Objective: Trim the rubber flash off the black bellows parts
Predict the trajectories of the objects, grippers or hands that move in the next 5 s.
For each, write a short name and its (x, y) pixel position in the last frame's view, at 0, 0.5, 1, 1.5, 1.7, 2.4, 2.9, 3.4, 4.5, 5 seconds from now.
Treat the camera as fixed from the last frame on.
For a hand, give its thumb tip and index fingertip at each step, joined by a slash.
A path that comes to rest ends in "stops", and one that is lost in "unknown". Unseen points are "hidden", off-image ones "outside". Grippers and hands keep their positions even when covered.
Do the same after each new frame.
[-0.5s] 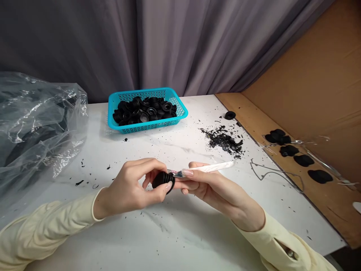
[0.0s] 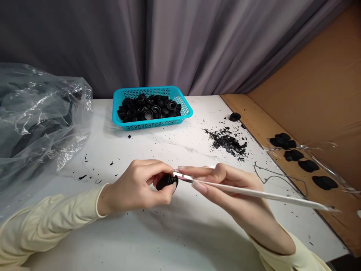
craft knife with long white handle: (245, 191) (250, 208) (249, 211) (248, 216) (247, 215) (249, 216) (230, 228) (208, 229) (246, 196) (233, 177)
left hand: (169, 180)/(175, 183) (169, 181)/(176, 189) (168, 184)/(177, 191) (168, 183)/(173, 195) (169, 183)/(171, 195) (168, 182)/(174, 193) (168, 180)/(171, 189) (165, 177)/(162, 190) (170, 175)/(174, 182) (170, 176)/(174, 181)
right hand: (193, 181)/(209, 193) (191, 189)/(200, 201) (191, 191)/(198, 200) (191, 191)/(193, 198) (191, 191)/(189, 193) (190, 189)/(189, 193) (188, 189)/(185, 202) (185, 190)/(178, 200) (194, 178)/(204, 192) (192, 173)/(206, 186)

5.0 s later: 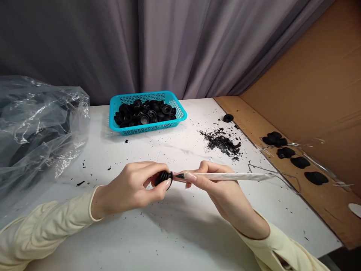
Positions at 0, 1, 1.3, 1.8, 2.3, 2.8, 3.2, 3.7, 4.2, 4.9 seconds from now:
black rubber bellows part: (162, 178) (169, 163) (163, 164) (166, 170) (143, 141) (141, 153) (146, 163) (144, 165) (144, 166) (147, 166)
craft knife with long white handle: (223, 177) (231, 205) (216, 181) (217, 173) (196, 122) (193, 128) (205, 142) (202, 146) (204, 167) (194, 140)
left hand: (165, 178)/(169, 183) (170, 170)/(168, 157) (168, 172)/(167, 160) (167, 175)/(173, 165) (147, 151)/(149, 133) (142, 153)/(142, 158) (149, 160)/(143, 168) (147, 162)/(140, 172) (146, 163)/(141, 172) (151, 164)/(142, 170)
right hand: (185, 174)/(199, 187) (184, 180)/(189, 191) (179, 179)/(194, 189) (182, 170)/(196, 181) (164, 129)/(181, 138) (158, 140)/(175, 147) (153, 151)/(178, 159) (151, 154)/(176, 162) (154, 161)/(163, 172) (151, 151)/(174, 158)

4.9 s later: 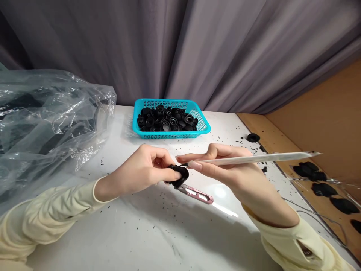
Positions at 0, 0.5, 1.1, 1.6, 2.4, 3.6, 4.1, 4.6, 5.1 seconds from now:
black rubber bellows part: (178, 175) (178, 177) (178, 179) (177, 181) (173, 182) (178, 165) stops
craft knife with long white handle: (248, 160) (257, 165) (261, 166) (257, 172) (256, 218) (244, 151) (239, 148) (242, 149) (259, 147)
left hand: (181, 174)/(172, 179) (182, 175)/(174, 183) (184, 179)/(170, 182) (184, 181)/(173, 188) (180, 181)/(167, 188) (181, 170)/(175, 167) (180, 169)/(184, 160) (175, 160)/(178, 161) (173, 161)/(178, 164)
right hand: (190, 162)/(214, 174) (191, 165)/(218, 179) (191, 163)/(218, 178) (188, 170)/(211, 184) (183, 177)/(182, 188) (201, 161)/(224, 172) (199, 151)/(219, 166) (200, 151)/(219, 164) (209, 150)/(216, 160)

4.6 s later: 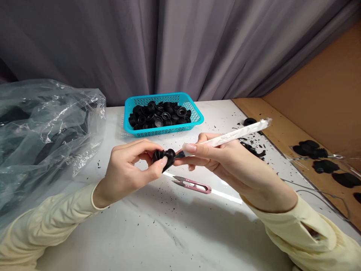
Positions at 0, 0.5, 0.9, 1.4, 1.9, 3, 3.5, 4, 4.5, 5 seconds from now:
craft knife with long white handle: (223, 139) (237, 135) (257, 151) (256, 156) (253, 152) (245, 142) (247, 144) (255, 155) (254, 155) (256, 151)
left hand: (163, 157)/(164, 158) (161, 158)/(165, 161) (163, 163)/(168, 161) (163, 160)/(167, 160) (164, 161)/(167, 166) stops
right hand: (182, 145)/(203, 156) (190, 144)/(200, 152) (188, 153)/(197, 166) (186, 156)/(196, 172) (185, 158)/(206, 171) (184, 151)/(199, 166) (183, 154)/(199, 166) (183, 157)/(201, 171) (181, 154)/(193, 167) (185, 150)/(202, 165)

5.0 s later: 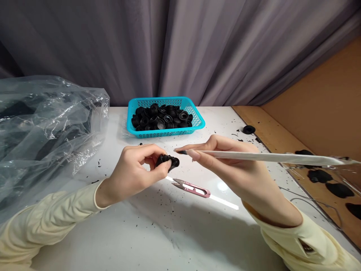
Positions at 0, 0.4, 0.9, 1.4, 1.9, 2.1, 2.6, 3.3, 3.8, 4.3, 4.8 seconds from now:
craft knife with long white handle: (259, 157) (259, 160) (260, 183) (257, 167) (256, 181) (253, 189) (253, 165) (253, 170) (247, 161) (244, 159) (244, 160)
left hand: (167, 161)/(169, 166) (168, 162)/(170, 166) (168, 162)/(169, 168) (168, 161)/(168, 167) (168, 162)/(167, 168) (169, 161)/(167, 168) (167, 162)/(166, 167) (168, 161)/(165, 168) (170, 163)/(161, 171) (172, 165)/(161, 174) (172, 166)/(162, 175)
right hand: (190, 153)/(206, 168) (187, 159)/(205, 174) (184, 163)/(199, 177) (186, 161)/(200, 175) (184, 162)/(191, 175) (184, 163)/(188, 175) (186, 154)/(201, 170) (184, 161)/(196, 174) (183, 161)/(201, 174) stops

